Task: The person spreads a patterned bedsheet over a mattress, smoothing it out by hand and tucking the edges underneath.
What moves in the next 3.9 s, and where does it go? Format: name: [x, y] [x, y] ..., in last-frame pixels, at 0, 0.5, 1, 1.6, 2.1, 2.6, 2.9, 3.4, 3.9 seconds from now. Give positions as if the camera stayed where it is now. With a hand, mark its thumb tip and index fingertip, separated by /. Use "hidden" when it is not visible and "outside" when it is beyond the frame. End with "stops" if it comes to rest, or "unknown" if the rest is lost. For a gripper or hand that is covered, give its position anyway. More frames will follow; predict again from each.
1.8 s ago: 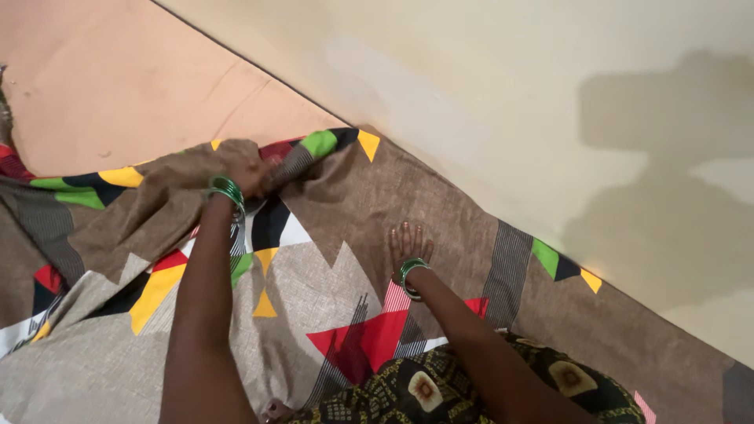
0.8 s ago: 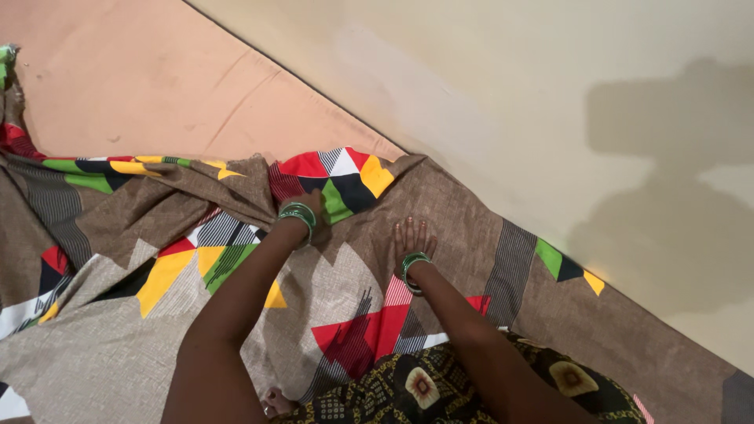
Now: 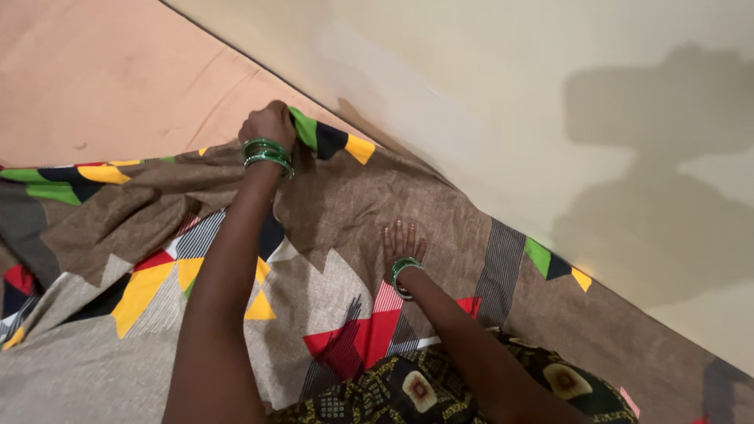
patterned bedsheet: [300, 289] [323, 259] [333, 254] [338, 264] [339, 267] [306, 257] [296, 259] [292, 308] [257, 335]
left hand: [285, 111]/[284, 111] [310, 90]/[305, 81] [327, 129]/[307, 84] [397, 186]/[397, 162] [418, 186]/[415, 160] [445, 201]/[442, 174] [436, 214]/[443, 181] [373, 233]/[378, 199] [234, 235]/[223, 195]
right hand: [387, 276]/[388, 227] [393, 271]/[389, 227] [391, 269]/[389, 227] [385, 265]/[383, 227] [380, 267]/[382, 227] [370, 265]/[380, 231] [373, 259]/[378, 228] [388, 263]/[390, 234] [359, 273]/[359, 232]

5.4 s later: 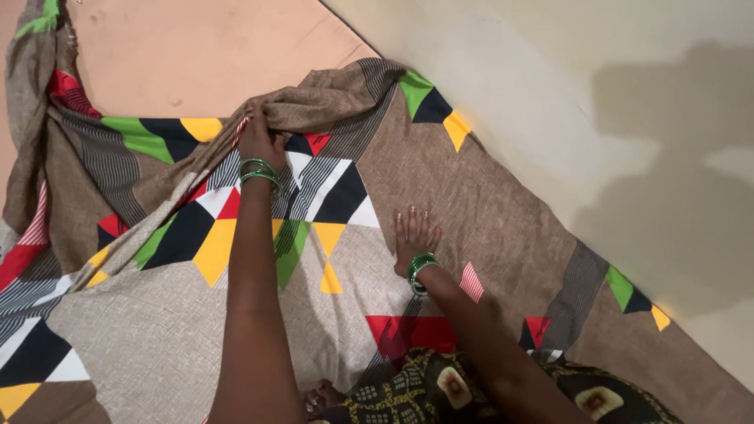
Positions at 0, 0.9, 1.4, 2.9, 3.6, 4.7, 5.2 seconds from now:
patterned bedsheet: [318, 265] [280, 312] [284, 312] [293, 309] [300, 271] [313, 241] [299, 268]
left hand: [279, 141]/[252, 101] [210, 217]/[175, 202] [188, 183]/[179, 170] [316, 235]/[308, 203] [312, 172]/[308, 145] [320, 179]/[311, 151] [321, 201]/[311, 170]
right hand: [403, 262]/[402, 214] [388, 263]/[387, 218] [376, 276]/[371, 226] [380, 281]/[371, 233] [395, 263]/[386, 215] [398, 261]/[398, 225] [361, 163]/[348, 148]

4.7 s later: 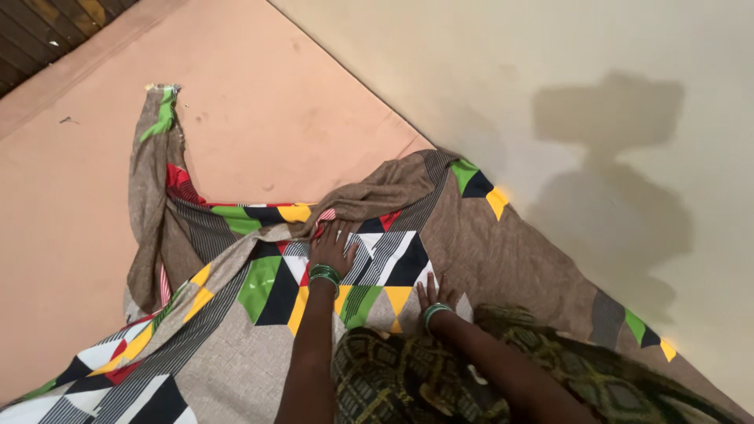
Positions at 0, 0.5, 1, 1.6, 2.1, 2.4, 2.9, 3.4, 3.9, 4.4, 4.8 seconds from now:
patterned bedsheet: [348, 300] [337, 326] [281, 347] [256, 322] [242, 327] [241, 335] [265, 331] [294, 321] [291, 313] [336, 280] [344, 265]
left hand: [355, 245]/[347, 221] [355, 264]/[346, 236] [358, 268]/[344, 241] [342, 249]/[331, 223] [349, 229]/[342, 223] [346, 237]/[341, 229] [363, 226]/[339, 215] [344, 216]/[337, 201] [332, 218]/[326, 214] [327, 166]/[325, 164] [338, 135]/[323, 121]
right hand: [422, 316]/[420, 282] [392, 235]/[380, 221] [378, 214]/[359, 202] [367, 213]/[348, 218] [362, 222]/[351, 220] [388, 215]/[376, 204] [400, 241]/[379, 216] [418, 257]/[386, 234] [433, 222]/[417, 206] [460, 166]/[437, 127] [445, 140]/[437, 101]

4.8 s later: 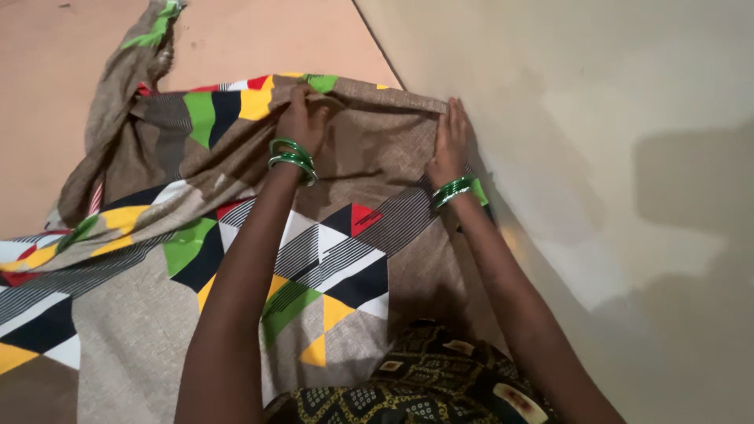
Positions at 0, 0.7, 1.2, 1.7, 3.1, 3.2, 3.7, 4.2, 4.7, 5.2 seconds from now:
patterned bedsheet: [295, 259] [308, 246] [315, 254] [327, 250] [333, 250] [337, 250] [316, 241] [322, 237] [319, 241] [327, 250]
left hand: [324, 111]/[309, 90] [335, 106]/[301, 43] [310, 133]/[267, 102] [379, 155]/[381, 144] [381, 116]/[375, 109] [391, 103]/[385, 99] [431, 129]/[426, 122] [455, 169]/[450, 120] [434, 164]/[424, 123] [439, 200]/[439, 168]
right hand: [442, 149]/[443, 102] [455, 203]/[453, 187] [438, 251]/[419, 238] [479, 261]/[466, 255] [497, 261]/[492, 227] [498, 261]/[499, 226] [498, 237]/[512, 225] [490, 258]/[506, 235] [495, 267]/[515, 240] [482, 295]/[496, 279]

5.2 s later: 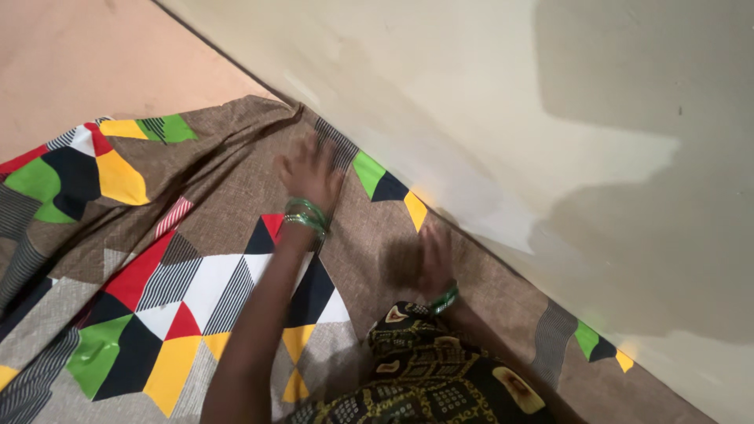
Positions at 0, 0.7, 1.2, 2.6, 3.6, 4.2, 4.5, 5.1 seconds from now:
patterned bedsheet: [242, 265] [243, 262] [236, 258] [185, 275] [174, 307] [80, 392] [80, 410] outside
left hand: [341, 175]/[328, 142] [374, 215]/[363, 180] [369, 191]/[357, 153] [285, 173]/[261, 137] [278, 189]/[250, 145] [195, 240]/[197, 219] [86, 294]/[93, 277] [8, 284]/[15, 271]
right hand: [415, 250]/[420, 231] [429, 240]/[426, 211] [418, 230]/[418, 196] [340, 181]/[317, 142] [333, 169]/[316, 125] [318, 209]/[302, 160] [303, 217]/[273, 176] [261, 236]/[227, 223]

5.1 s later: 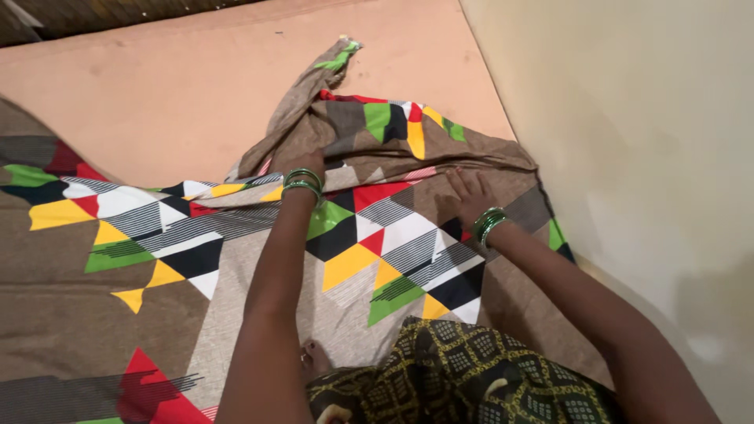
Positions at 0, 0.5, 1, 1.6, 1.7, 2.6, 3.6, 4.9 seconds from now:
patterned bedsheet: [247, 265] [304, 260] [310, 270] [249, 282] [251, 286] [237, 298] [266, 284] [239, 313]
left hand: [314, 162]/[317, 158] [303, 176]/[302, 171] [302, 165]/[298, 159] [350, 137]/[347, 133] [342, 165]/[337, 147] [308, 217]/[281, 179] [328, 191]/[327, 179] [347, 251]/[341, 222]
right hand: [463, 216]/[446, 195] [422, 216]/[398, 183] [421, 241]/[401, 209] [424, 250]/[406, 223] [426, 249]/[406, 223] [426, 245]/[404, 215] [426, 248]/[403, 217] [392, 289]/[353, 264]

